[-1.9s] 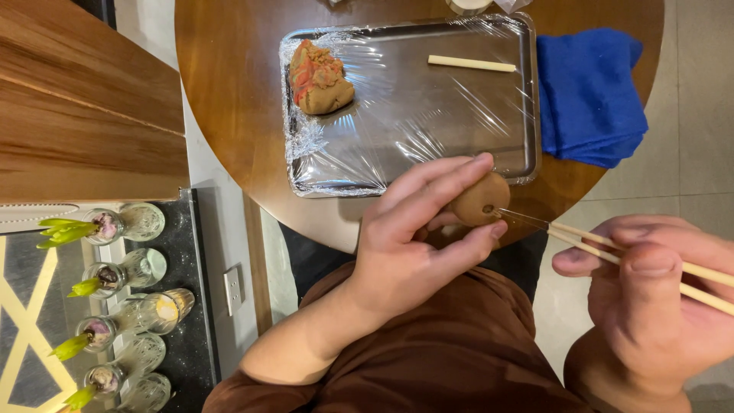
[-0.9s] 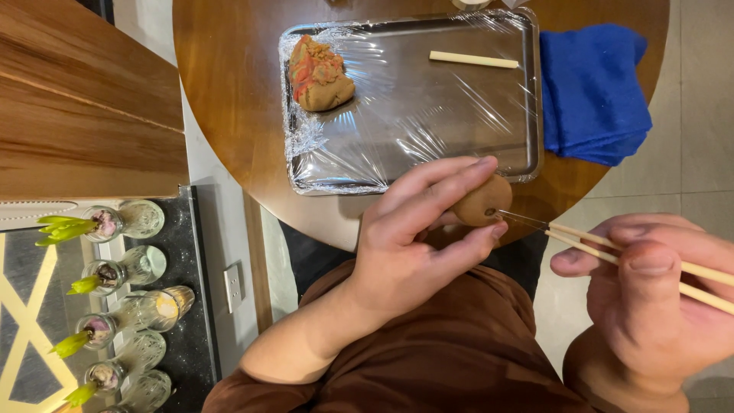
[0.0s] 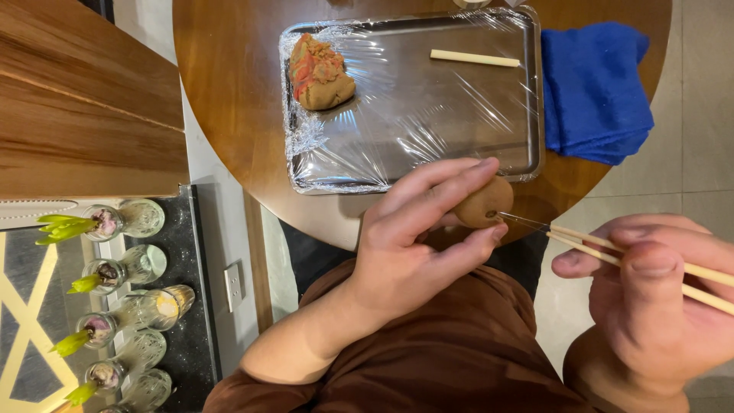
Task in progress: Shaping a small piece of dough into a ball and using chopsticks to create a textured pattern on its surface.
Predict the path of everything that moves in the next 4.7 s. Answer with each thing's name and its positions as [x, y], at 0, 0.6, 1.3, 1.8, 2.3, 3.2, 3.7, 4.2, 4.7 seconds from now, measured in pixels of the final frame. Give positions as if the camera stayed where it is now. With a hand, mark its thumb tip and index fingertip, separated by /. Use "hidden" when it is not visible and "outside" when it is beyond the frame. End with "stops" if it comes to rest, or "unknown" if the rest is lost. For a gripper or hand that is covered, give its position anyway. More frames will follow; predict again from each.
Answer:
small brown dough ball: [485, 202] [486, 205] [489, 208] [489, 211] [490, 213] [493, 216] [491, 213] [489, 213] [479, 199]
pair of needle-tipped wooden chopsticks: [642, 264] [641, 260] [645, 258] [644, 257] [643, 256] [647, 259] [648, 260] [651, 259] [678, 241]
left hand: [499, 229]/[491, 170] [501, 233]/[491, 174] [505, 239]/[496, 179] [503, 240]/[495, 178] [502, 242]/[495, 182] [506, 243]/[500, 185] [505, 239]/[496, 180] [503, 238]/[494, 180] [493, 238]/[473, 149]
right hand: [653, 247]/[630, 239] [658, 241]/[629, 236] [668, 240]/[633, 234] [665, 239]/[635, 237] [665, 239]/[635, 237] [669, 234]/[628, 244] [671, 237]/[634, 243] [677, 240]/[642, 244] [716, 223]/[666, 231]

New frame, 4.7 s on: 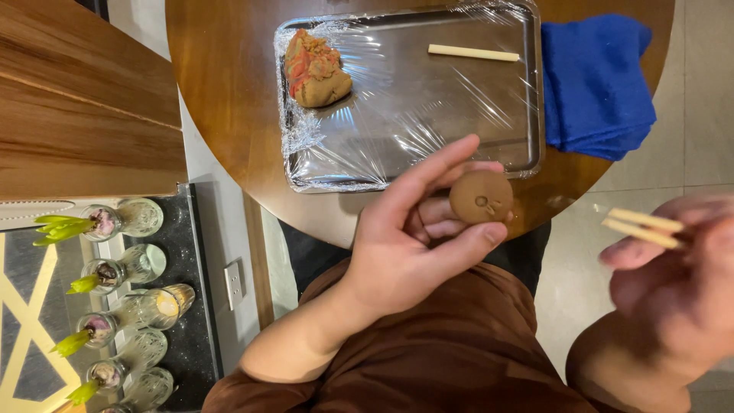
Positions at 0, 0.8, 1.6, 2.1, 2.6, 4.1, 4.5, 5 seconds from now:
small brown dough ball: [481, 197] [474, 188] [470, 176] [458, 167] [460, 173] [470, 177] [471, 179] [464, 166]
pair of needle-tipped wooden chopsticks: [682, 237] [720, 145] outside [714, 199] [643, 218] [629, 247] [629, 248] [640, 241]
left hand: [495, 237]/[474, 146] [480, 222]/[481, 148] [486, 208]/[471, 142] [478, 204]/[461, 132] [477, 204]/[454, 126] [488, 208]/[474, 143] [487, 211]/[473, 143] [479, 200]/[463, 138]
right hand: [722, 219]/[670, 227] outside/[721, 135] outside/[713, 138] outside/[707, 184] [651, 202]/[634, 202] [623, 229]/[603, 220] [624, 231]/[605, 220] [631, 224]/[610, 215]

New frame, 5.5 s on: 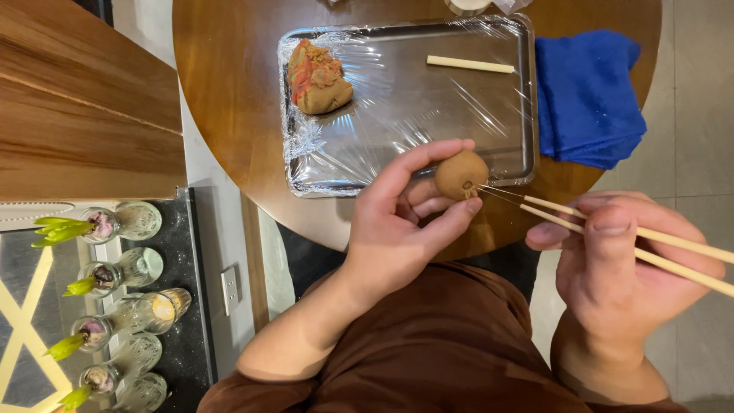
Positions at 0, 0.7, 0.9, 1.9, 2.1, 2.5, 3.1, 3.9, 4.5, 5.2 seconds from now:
small brown dough ball: [461, 174] [462, 177] [463, 177] [466, 181] [467, 183] [468, 185] [469, 187] [472, 189] [470, 187] [469, 183]
pair of needle-tipped wooden chopsticks: [619, 235] [617, 234] [617, 234] [620, 231] [621, 232] [622, 233] [623, 237] [626, 244] [627, 248] [667, 214]
left hand: [475, 205]/[462, 148] [475, 206]/[465, 149] [475, 207]/[465, 150] [478, 214]/[466, 156] [478, 216]/[467, 159] [480, 220]/[468, 163] [481, 221]/[470, 163] [485, 221]/[476, 166] [482, 218]/[471, 160] [470, 213]/[474, 152]
right hand: [609, 212]/[590, 220] [608, 208]/[590, 220] [606, 207]/[588, 221] [611, 205]/[591, 220] [615, 206]/[595, 213] [617, 204]/[587, 208] [618, 211]/[592, 220] [622, 215]/[585, 235] [627, 225]/[600, 239] [708, 197]/[662, 189]

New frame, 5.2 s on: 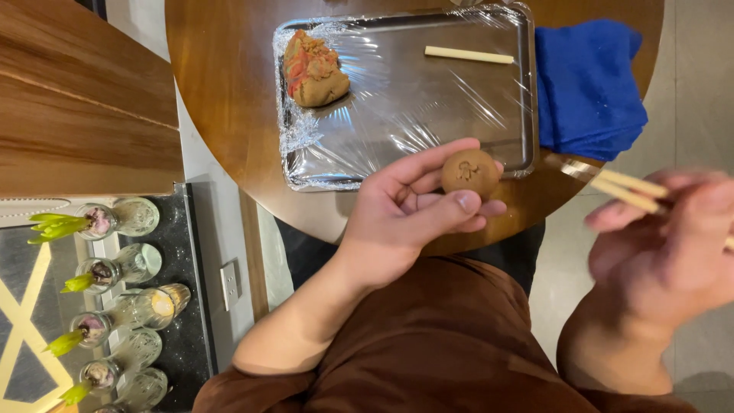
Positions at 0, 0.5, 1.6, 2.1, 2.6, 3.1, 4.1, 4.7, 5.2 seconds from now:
small brown dough ball: [470, 174] [472, 171] [453, 169] [448, 169] [463, 182] [464, 183] [461, 183] stops
pair of needle-tipped wooden chopsticks: [671, 204] [708, 155] outside [647, 209] [633, 243] [623, 247] [631, 249] [622, 244] [618, 243]
left hand: [471, 205]/[475, 143] [471, 194]/[476, 140] [472, 200]/[460, 140] [465, 200]/[451, 139] [482, 214]/[468, 144] [480, 212]/[470, 146] [478, 208]/[467, 155] stops
right hand: [713, 187]/[666, 180] [688, 118]/[667, 129] outside/[713, 149] [644, 186]/[616, 187] [627, 220]/[603, 214] [614, 231]/[599, 224] [629, 231]/[610, 233] [610, 221]/[590, 225] [606, 218]/[591, 223]

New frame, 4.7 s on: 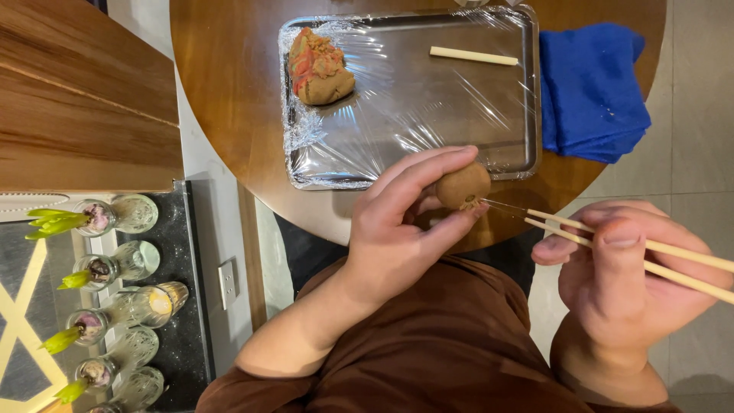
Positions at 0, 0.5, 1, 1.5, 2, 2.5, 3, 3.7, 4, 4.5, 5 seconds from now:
small brown dough ball: [463, 185] [462, 186] [462, 186] [463, 188] [470, 197] [473, 201] [472, 201] [470, 199] [466, 194] [462, 187] [455, 175]
pair of needle-tipped wooden chopsticks: [624, 245] [620, 244] [619, 245] [621, 244] [627, 243] [631, 247] [628, 251] [630, 252] [641, 247] [692, 172] [706, 165]
left hand: [478, 208]/[468, 157] [479, 209]/[470, 159] [480, 211]/[469, 159] [481, 213]/[470, 161] [490, 225]/[476, 170] [495, 229]/[481, 173] [494, 229]/[480, 174] [486, 223]/[474, 172] [486, 227]/[470, 161] [468, 216]/[475, 153] [473, 212]/[463, 138]
right hand: [612, 222]/[592, 226] [608, 220]/[593, 225] [608, 221]/[591, 225] [611, 222]/[596, 226] [619, 223]/[603, 227] [623, 224]/[586, 253] [627, 229]/[594, 235] [628, 230]/[607, 234] [651, 229]/[632, 231] [714, 160]/[685, 157] [732, 157]/[716, 156]

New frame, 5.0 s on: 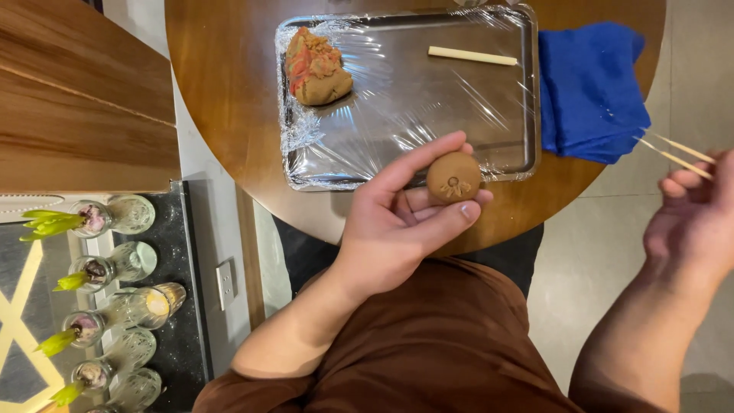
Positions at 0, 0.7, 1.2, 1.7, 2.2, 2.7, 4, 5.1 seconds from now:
pair of needle-tipped wooden chopsticks: [705, 166] [686, 244] [625, 264] [613, 268] [611, 267] [624, 251] [618, 242] [613, 242]
left hand: [472, 215]/[462, 141] [475, 203]/[463, 137] [485, 216]/[465, 152] [484, 215]/[468, 155] [483, 217]/[467, 157] [475, 203]/[452, 147] [477, 200]/[465, 151] [476, 206]/[465, 154]
right hand: [732, 159]/[716, 158] [715, 241]/[689, 224] [625, 243]/[600, 234] [607, 247]/[588, 235] [602, 245]/[582, 231] [608, 232]/[591, 218] [602, 215]/[587, 221] [597, 214]/[580, 219]

